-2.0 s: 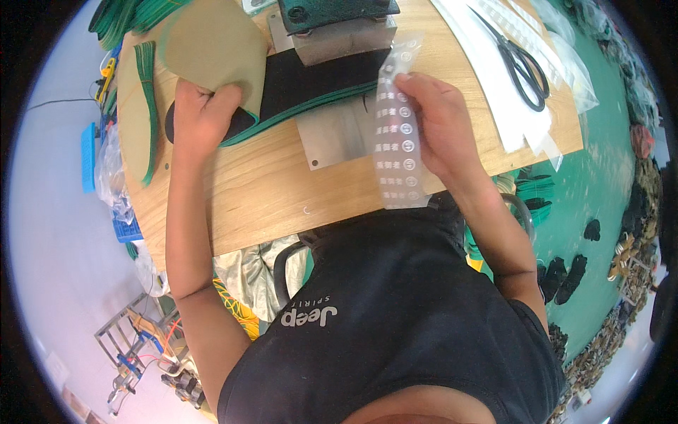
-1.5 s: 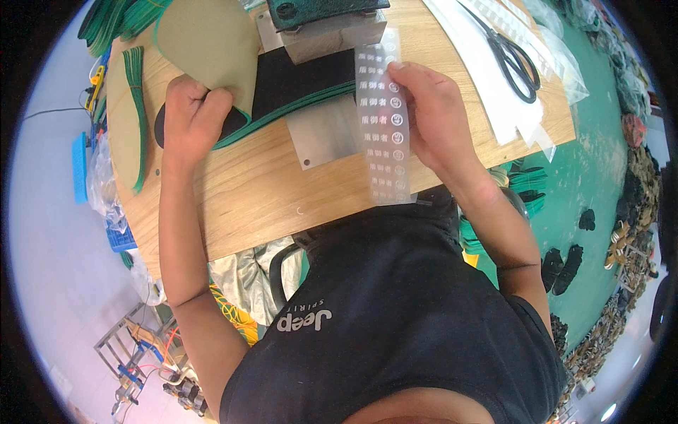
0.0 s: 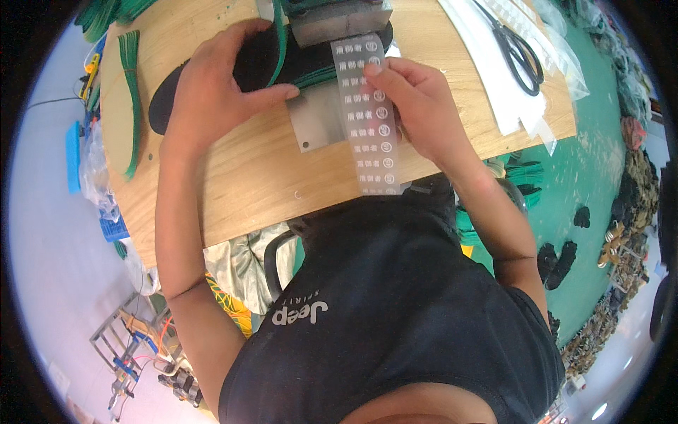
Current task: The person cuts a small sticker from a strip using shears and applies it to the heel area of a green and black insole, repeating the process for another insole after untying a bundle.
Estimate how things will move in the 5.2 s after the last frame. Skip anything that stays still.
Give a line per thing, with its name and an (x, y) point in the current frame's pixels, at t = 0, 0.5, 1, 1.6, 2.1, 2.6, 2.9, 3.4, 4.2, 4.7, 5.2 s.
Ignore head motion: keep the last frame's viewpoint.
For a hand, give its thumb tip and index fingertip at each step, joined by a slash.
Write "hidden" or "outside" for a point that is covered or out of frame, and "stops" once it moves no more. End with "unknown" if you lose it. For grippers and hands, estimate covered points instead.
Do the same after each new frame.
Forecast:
stack of green and black insoles: (267, 64) (258, 66) (257, 72) (262, 73) (269, 61) (235, 76) (238, 74) (236, 77) (262, 63) (254, 56) (226, 73)
clear strip of logo stickers: (368, 114) (400, 109) (369, 111) (373, 120) (374, 113) (376, 112) (397, 100) (375, 110) (373, 118) (412, 99) (399, 102)
left hand: (285, 87)/(264, 27) (242, 65)/(240, 37) (248, 44)/(238, 45) (266, 57)/(251, 51) (289, 84)/(265, 25) (205, 50)/(209, 40) (203, 50)/(208, 43) (207, 50)/(211, 46) (289, 87)/(266, 42) (272, 78)/(261, 40) (190, 51)/(187, 40)
right hand: (369, 67)/(363, 89) (412, 44)/(395, 57) (368, 60)/(359, 81) (367, 60)/(362, 85) (385, 64)/(375, 84) (373, 58)/(367, 79) (418, 44)/(399, 54) (367, 61)/(363, 81) (373, 63)/(368, 85) (426, 39)/(407, 53) (410, 44)/(394, 56)

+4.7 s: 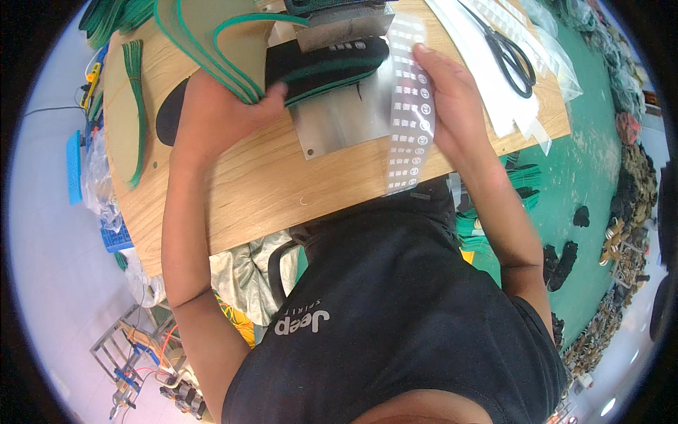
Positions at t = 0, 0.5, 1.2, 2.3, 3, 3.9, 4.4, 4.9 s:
stack of green and black insoles: (260, 66) (233, 82) (233, 86) (229, 83) (235, 79) (238, 72) (227, 85) (232, 81)
clear strip of logo stickers: (411, 106) (399, 109) (375, 118) (372, 117) (378, 126) (384, 117) (370, 120) (371, 129)
left hand: (277, 87)/(266, 51) (198, 59)/(195, 49) (206, 61)/(201, 49) (207, 70)/(199, 52) (221, 70)/(214, 57) (231, 76)/(224, 56) (205, 72)/(193, 55) (217, 69)/(205, 55)
right hand: (422, 48)/(405, 62) (407, 53)/(393, 65) (362, 65)/(361, 89) (363, 72)/(364, 93) (361, 74)/(359, 91) (389, 54)/(380, 73) (364, 76)/(361, 97) (362, 76)/(364, 100)

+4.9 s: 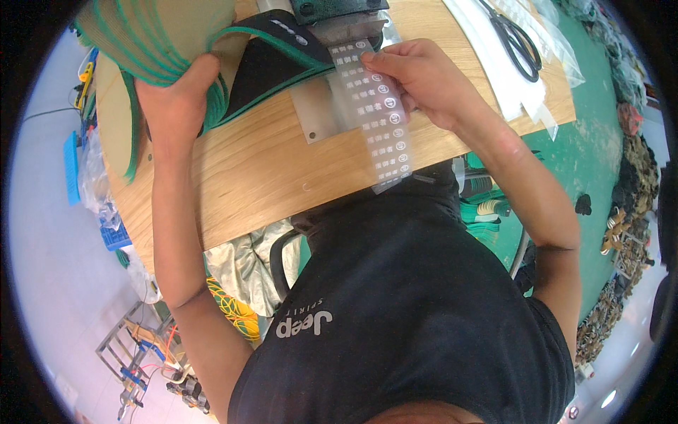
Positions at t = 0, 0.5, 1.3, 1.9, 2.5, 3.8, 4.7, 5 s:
stack of green and black insoles: (228, 66) (262, 48) (215, 72) (216, 72) (266, 52) (217, 70) (223, 62) (247, 58)
clear strip of logo stickers: (376, 111) (372, 112) (370, 101) (372, 106) (377, 108) (373, 103) (377, 103) (413, 100)
left hand: (211, 53)/(198, 41) (277, 76)/(262, 34) (195, 65)/(182, 53) (193, 70)/(176, 48) (282, 81)/(258, 21) (198, 64)/(184, 55) (226, 71)/(209, 57) (260, 80)/(207, 34)
right hand: (365, 56)/(367, 82) (375, 59)/(378, 87) (369, 57)/(373, 80) (369, 56)/(375, 82) (381, 58)/(385, 83) (368, 52)/(377, 75) (378, 61)/(383, 82) (430, 48)/(425, 67)

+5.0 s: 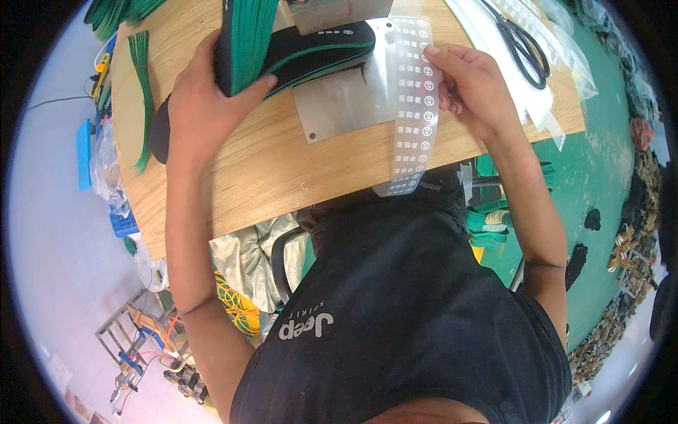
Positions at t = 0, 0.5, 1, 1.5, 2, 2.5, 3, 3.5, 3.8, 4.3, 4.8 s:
stack of green and black insoles: (254, 58) (259, 65) (205, 73) (211, 75) (212, 69) (214, 70) (215, 70) (207, 74) (244, 82) (224, 98) (204, 188)
clear strip of logo stickers: (414, 104) (417, 109) (374, 106) (377, 110) (377, 109) (377, 107) (376, 114) (373, 108) (465, 78) (484, 81) (484, 81)
left hand: (266, 80)/(217, 34) (255, 86)/(243, 38) (191, 69)/(178, 60) (197, 66)/(183, 61) (198, 68)/(187, 65) (201, 67)/(190, 66) (208, 69)/(195, 58) (210, 75)/(199, 70) (217, 108)/(206, 58) (225, 136)/(202, 81) (199, 223)/(145, 179)
right hand: (432, 52)/(427, 71) (438, 35)/(429, 55) (367, 55)/(382, 80) (370, 55)/(380, 80) (372, 56)/(379, 80) (371, 58)/(379, 82) (372, 61)/(384, 85) (375, 61)/(379, 79) outside/(461, 1) (223, 188)/(176, 166) (258, 180)/(232, 139)

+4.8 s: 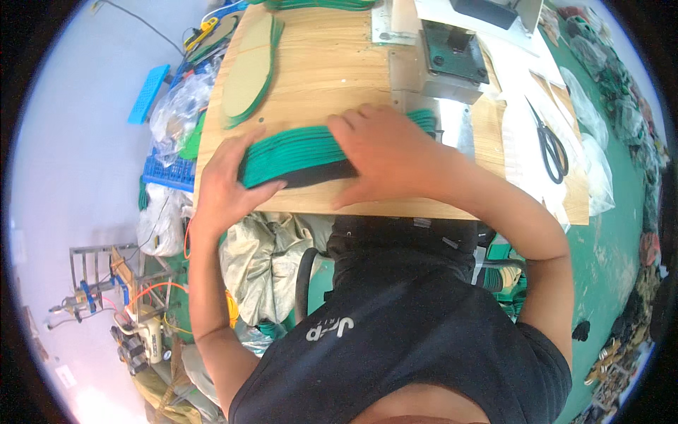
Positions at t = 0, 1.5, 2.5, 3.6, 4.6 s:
stack of green and black insoles: (318, 154) (585, 156) (577, 164) stops
stack of green and black insoles: (252, 69) (246, 79) (375, 156) (407, 172) (412, 152)
left hand: (277, 184)/(260, 121) (235, 73)/(230, 70) (337, 201)/(337, 134) (350, 221)/(402, 157) (342, 170)/(329, 116)
right hand: (347, 176)/(347, 135) (593, 158)/(601, 152) (401, 256)/(416, 242) (414, 222)/(397, 178) (469, 190)/(475, 142)

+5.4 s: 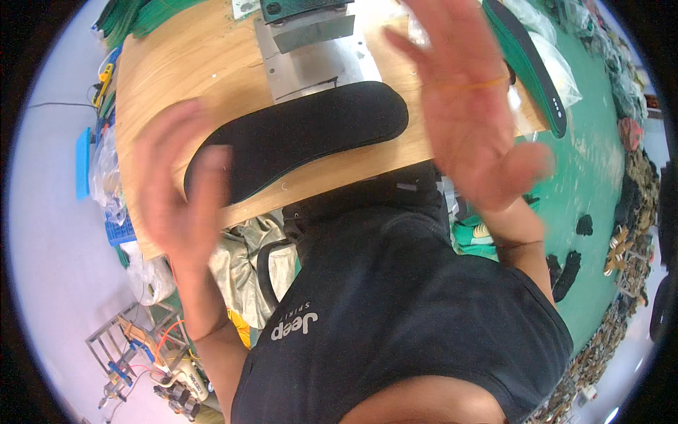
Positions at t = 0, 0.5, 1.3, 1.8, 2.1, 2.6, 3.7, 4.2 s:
yellow rubber band: (466, 85) (465, 164) hidden hidden hidden hidden hidden hidden
left hand: (227, 149)/(213, 110) (425, 171)/(424, 159) (235, 175)/(214, 138) (228, 181)/(192, 140) (235, 182)/(197, 143) (223, 173)/(186, 131) (232, 199)/(191, 138) (235, 206)/(182, 142)
right hand: (474, 14)/outside (611, 155)/outside (375, 142)/(356, 89) (382, 121)/(359, 65) (380, 139)/(355, 63) (379, 119)/(372, 73) (393, 128)/(395, 62) (396, 142)/(398, 73)

